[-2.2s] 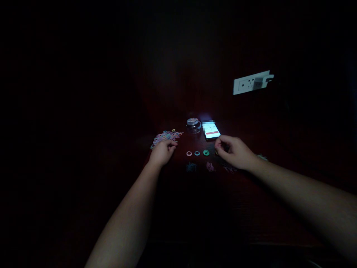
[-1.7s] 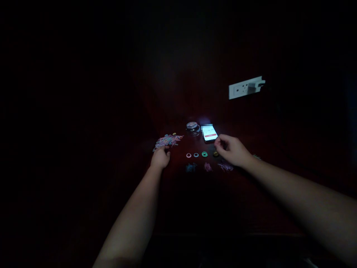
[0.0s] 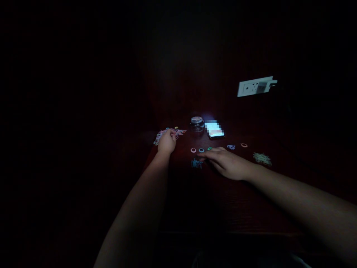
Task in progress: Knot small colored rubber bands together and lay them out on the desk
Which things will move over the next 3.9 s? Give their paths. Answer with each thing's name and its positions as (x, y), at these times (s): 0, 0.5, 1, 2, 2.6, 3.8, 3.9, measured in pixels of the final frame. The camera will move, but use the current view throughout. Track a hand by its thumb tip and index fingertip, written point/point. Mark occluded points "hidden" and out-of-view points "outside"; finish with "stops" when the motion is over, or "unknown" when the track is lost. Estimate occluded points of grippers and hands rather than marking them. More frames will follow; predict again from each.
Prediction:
light green paper clip: hidden hidden hidden (181, 146) (180, 148) (213, 154) (212, 153)
left hand: (174, 136)/(175, 134) (179, 138)/(181, 135) (178, 141)/(180, 140) (180, 148)/(181, 146) (179, 145)/(179, 141) (212, 157)/(209, 155) (213, 156)/(210, 152)
right hand: (211, 161)/(197, 155) (225, 145)/(215, 141) (231, 137)/(225, 139) (222, 146)/(218, 149) (223, 145)/(218, 146) (216, 155)/(216, 158) (216, 153)/(215, 157)

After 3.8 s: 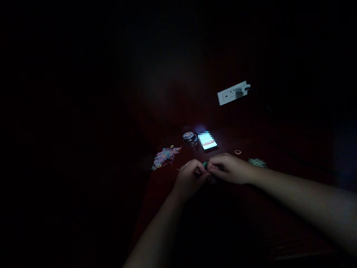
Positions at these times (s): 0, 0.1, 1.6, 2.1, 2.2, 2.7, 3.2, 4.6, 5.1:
light green paper clip: (207, 171) (207, 170) (207, 168) (207, 168) (207, 168) (207, 169) (218, 150) (247, 153) hidden
left hand: (208, 174)/(203, 173) (208, 173)/(204, 170) (205, 170)/(202, 164) (205, 170)/(204, 167) (205, 170)/(204, 167) (205, 171)/(204, 168) (177, 170)/(178, 166) (176, 173)/(178, 171) (214, 178)/(213, 175)
right hand: (210, 172)/(211, 175) (210, 170)/(210, 174) (210, 168)/(211, 171) (211, 167)/(210, 169) (211, 167)/(211, 169) (212, 169)/(211, 171) (220, 151)/(220, 153) (253, 149)/(244, 153) (254, 152)/(244, 154)

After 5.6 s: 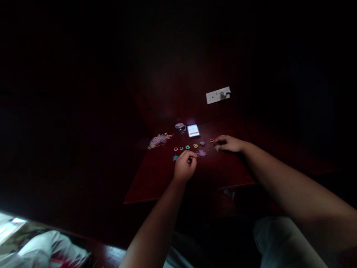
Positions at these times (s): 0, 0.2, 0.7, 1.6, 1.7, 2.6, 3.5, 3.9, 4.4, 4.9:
pale green paper clip: (197, 156) (198, 155) (203, 158) (207, 161) stops
left hand: (193, 158)/(196, 158) (195, 158)/(198, 158) (202, 160)/(200, 160) (204, 163)/(204, 162) (204, 163)/(204, 162) (204, 163)/(204, 162) (207, 166)/(207, 160) (208, 167)/(207, 161) (206, 164)/(206, 165) (205, 164)/(205, 165)

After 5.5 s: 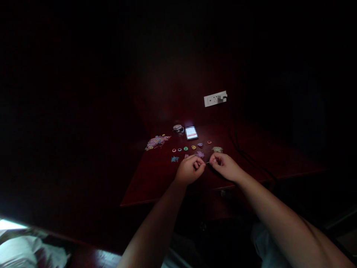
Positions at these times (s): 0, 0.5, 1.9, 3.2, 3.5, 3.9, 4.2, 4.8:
pale green paper clip: (208, 163) (207, 164) (207, 164) (207, 163) (207, 163) (210, 156) (218, 150) (240, 103)
right hand: (210, 163)/(212, 165) (208, 165)/(211, 166) (208, 166)/(211, 166) (210, 164)/(212, 165) (210, 164)/(212, 165) (213, 157)/(214, 159) (220, 151)/(220, 153) (242, 108)/(241, 109)

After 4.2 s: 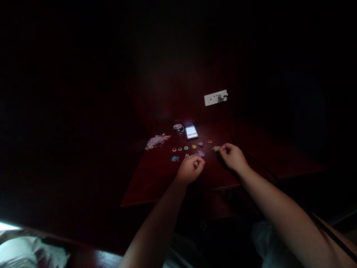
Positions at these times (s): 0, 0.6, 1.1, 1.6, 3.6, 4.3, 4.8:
pale green paper clip: (219, 150) (240, 102) (216, 137) (221, 143) hidden hidden hidden
pastel paper clip: hidden hidden hidden hidden (161, 143) (185, 145) (185, 145)
left hand: (203, 162)/(203, 165) (204, 164)/(205, 167) (202, 163)/(202, 166) (203, 163)/(203, 166) (161, 143)/(162, 144) (183, 145)/(184, 145) (183, 145)/(185, 145)
right hand: (220, 150)/(221, 153) (242, 107)/(241, 107) (218, 138)/(219, 139) (222, 144)/(224, 144) (222, 136)/(224, 138) (187, 146)/(186, 143) (186, 146)/(186, 146)

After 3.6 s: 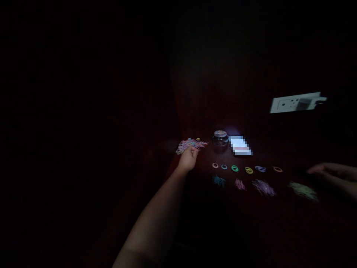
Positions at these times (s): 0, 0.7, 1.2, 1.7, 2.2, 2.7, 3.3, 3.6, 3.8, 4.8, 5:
pastel paper clip: (197, 150) (242, 167) (242, 168) (243, 168) (243, 169) (242, 169) (241, 169) (242, 176) (239, 181) hidden hidden
left hand: (196, 151)/(197, 153) (238, 166)/(240, 167) (239, 167)/(241, 167) (240, 171)/(242, 170) (239, 171)/(240, 170) (236, 171)/(239, 171) (236, 171)/(237, 171) (236, 174)/(239, 175) (235, 179)/(238, 180) (235, 178)/(240, 178) (233, 180)/(239, 178)
right hand: (311, 169)/(310, 172) (245, 171)/(244, 165) (245, 170)/(243, 170) (246, 170)/(244, 170) (246, 169)/(244, 171) (246, 170)/(245, 171) (247, 169)/(245, 171) (251, 165)/(249, 166) (253, 162)/(252, 164) (253, 163)/(252, 164) (249, 166)/(248, 168)

